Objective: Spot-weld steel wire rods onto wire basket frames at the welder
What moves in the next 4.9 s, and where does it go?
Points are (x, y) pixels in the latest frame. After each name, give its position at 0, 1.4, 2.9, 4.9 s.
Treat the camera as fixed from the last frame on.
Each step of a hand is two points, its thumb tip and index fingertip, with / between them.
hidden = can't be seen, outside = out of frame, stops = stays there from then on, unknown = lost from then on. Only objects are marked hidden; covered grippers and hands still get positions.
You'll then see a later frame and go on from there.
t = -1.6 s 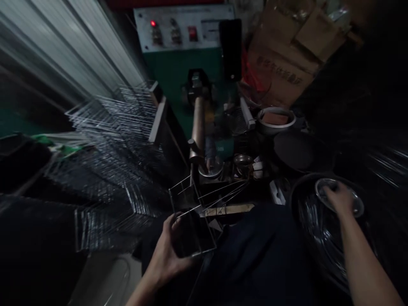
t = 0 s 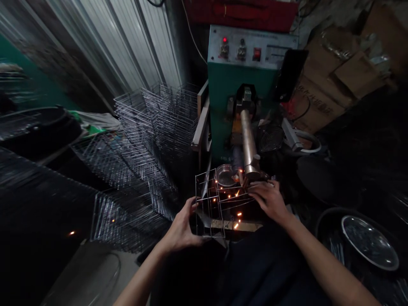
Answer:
wire basket frame: (213, 205) (210, 219) (194, 181) hidden
left hand: (207, 236)/(200, 198) (210, 266)/(194, 212) (195, 243)/(185, 171) (150, 222)/(138, 197)
right hand: (252, 193)/(247, 192) (339, 226)/(345, 229) (251, 197)/(240, 191) unknown

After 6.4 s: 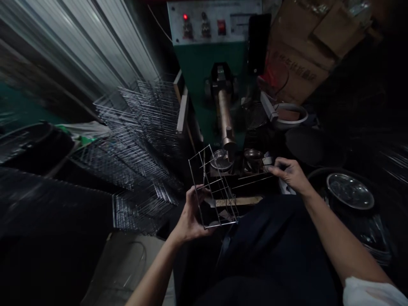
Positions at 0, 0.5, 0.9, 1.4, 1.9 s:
wire basket frame: (212, 189) (221, 182) (221, 176) (222, 172) (221, 170)
U-shaped steel wire rod: (249, 180) (241, 175) (237, 170) (239, 164) (238, 163)
left hand: (217, 225)/(201, 187) (220, 213)/(211, 179) (220, 203)/(211, 173) (219, 196)/(212, 168) (219, 193)/(211, 166)
right hand: (268, 166)/(279, 173) (256, 165)/(266, 169) (250, 161)/(259, 165) (249, 156)/(258, 159) (249, 154)/(258, 158)

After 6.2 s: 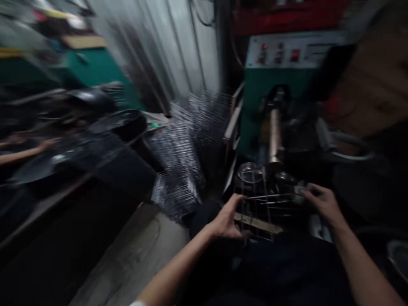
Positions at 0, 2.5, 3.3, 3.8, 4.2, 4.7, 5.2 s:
wire basket frame: (255, 209) (258, 193) (257, 189) (254, 197) (242, 225) (251, 207) (257, 197)
U-shaped steel wire rod: hidden hidden (275, 186) (282, 191) (276, 216) (277, 204) (277, 190)
left hand: (249, 237)/(247, 198) (252, 214)/(249, 185) (254, 212)/(251, 183) (251, 220)/(244, 188) (220, 238)/(232, 190) (248, 241)/(240, 198) (255, 226)/(246, 187)

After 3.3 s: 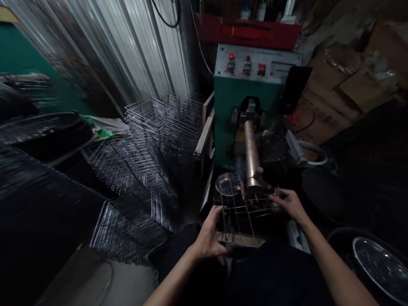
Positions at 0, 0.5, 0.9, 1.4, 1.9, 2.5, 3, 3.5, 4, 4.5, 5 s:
wire basket frame: (235, 214) (231, 228) (217, 286) (229, 241) (235, 224) (236, 216) (237, 216) (231, 221) (230, 223) (234, 212) (235, 207)
U-shaped steel wire rod: (254, 205) (261, 210) (257, 241) (258, 229) (256, 212) (255, 206) (258, 207) (256, 208) (255, 210) (254, 203) (254, 200)
left hand: (233, 245)/(227, 209) (230, 262)/(219, 217) outside/(204, 227) (227, 294)/(215, 231) (236, 263)/(222, 214) (237, 253)/(224, 207) (238, 253)/(224, 209) (233, 258)/(218, 215) (230, 259)/(216, 215) (236, 246)/(221, 206) (238, 238)/(223, 200)
right hand: (270, 195)/(278, 202) (286, 210)/(284, 211) (284, 257)/(276, 250) (277, 225)/(276, 225) (267, 202)/(275, 209) (264, 197)/(272, 203) (271, 200)/(275, 201) (268, 208)/(269, 206) (268, 206)/(268, 210) (259, 198)/(266, 201) (258, 192)/(264, 195)

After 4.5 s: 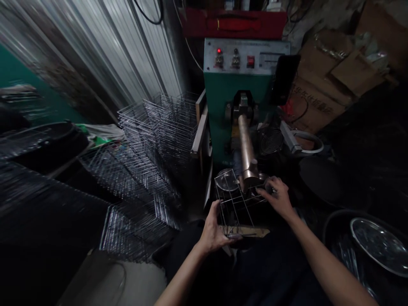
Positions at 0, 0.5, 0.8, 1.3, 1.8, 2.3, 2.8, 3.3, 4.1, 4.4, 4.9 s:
wire basket frame: (235, 205) (235, 200) (235, 196) (232, 228) outside outside outside outside outside outside outside
U-shaped steel wire rod: (252, 195) (252, 192) (253, 188) (262, 203) (246, 206) (250, 200) (246, 207) (245, 206) (245, 194) stops
left hand: (238, 236)/(221, 200) (239, 228)/(223, 195) (238, 225)/(223, 192) (239, 255)/(219, 220) (202, 251)/(205, 235) (234, 203)/(236, 202) (231, 212)/(230, 216) (230, 210)/(230, 214) (229, 197)/(229, 203) stops
right hand: (257, 189)/(264, 192) (256, 184)/(262, 186) (256, 182)/(263, 185) (289, 202)/(287, 192) (266, 214)/(257, 208) (267, 206)/(259, 198) (262, 213)/(255, 210) (261, 212)/(255, 207) (258, 198)/(256, 199) stops

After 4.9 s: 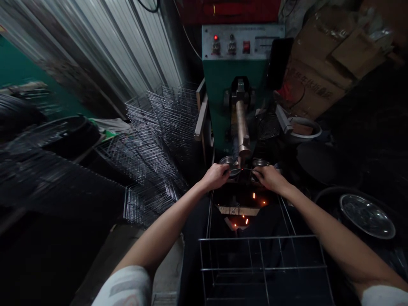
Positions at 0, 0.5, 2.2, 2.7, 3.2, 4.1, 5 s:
wire basket frame: (261, 265) (261, 258) hidden hidden (225, 195) (218, 194) (216, 185)
U-shaped steel wire rod: (241, 169) (245, 170) hidden hidden (255, 187) (241, 185) (235, 175)
small metal piece: hidden hidden hidden hidden (394, 183) (248, 179) (241, 171)
right hand: (254, 173)/(253, 177) (261, 175)/(257, 178) (363, 217)/(362, 215) unknown

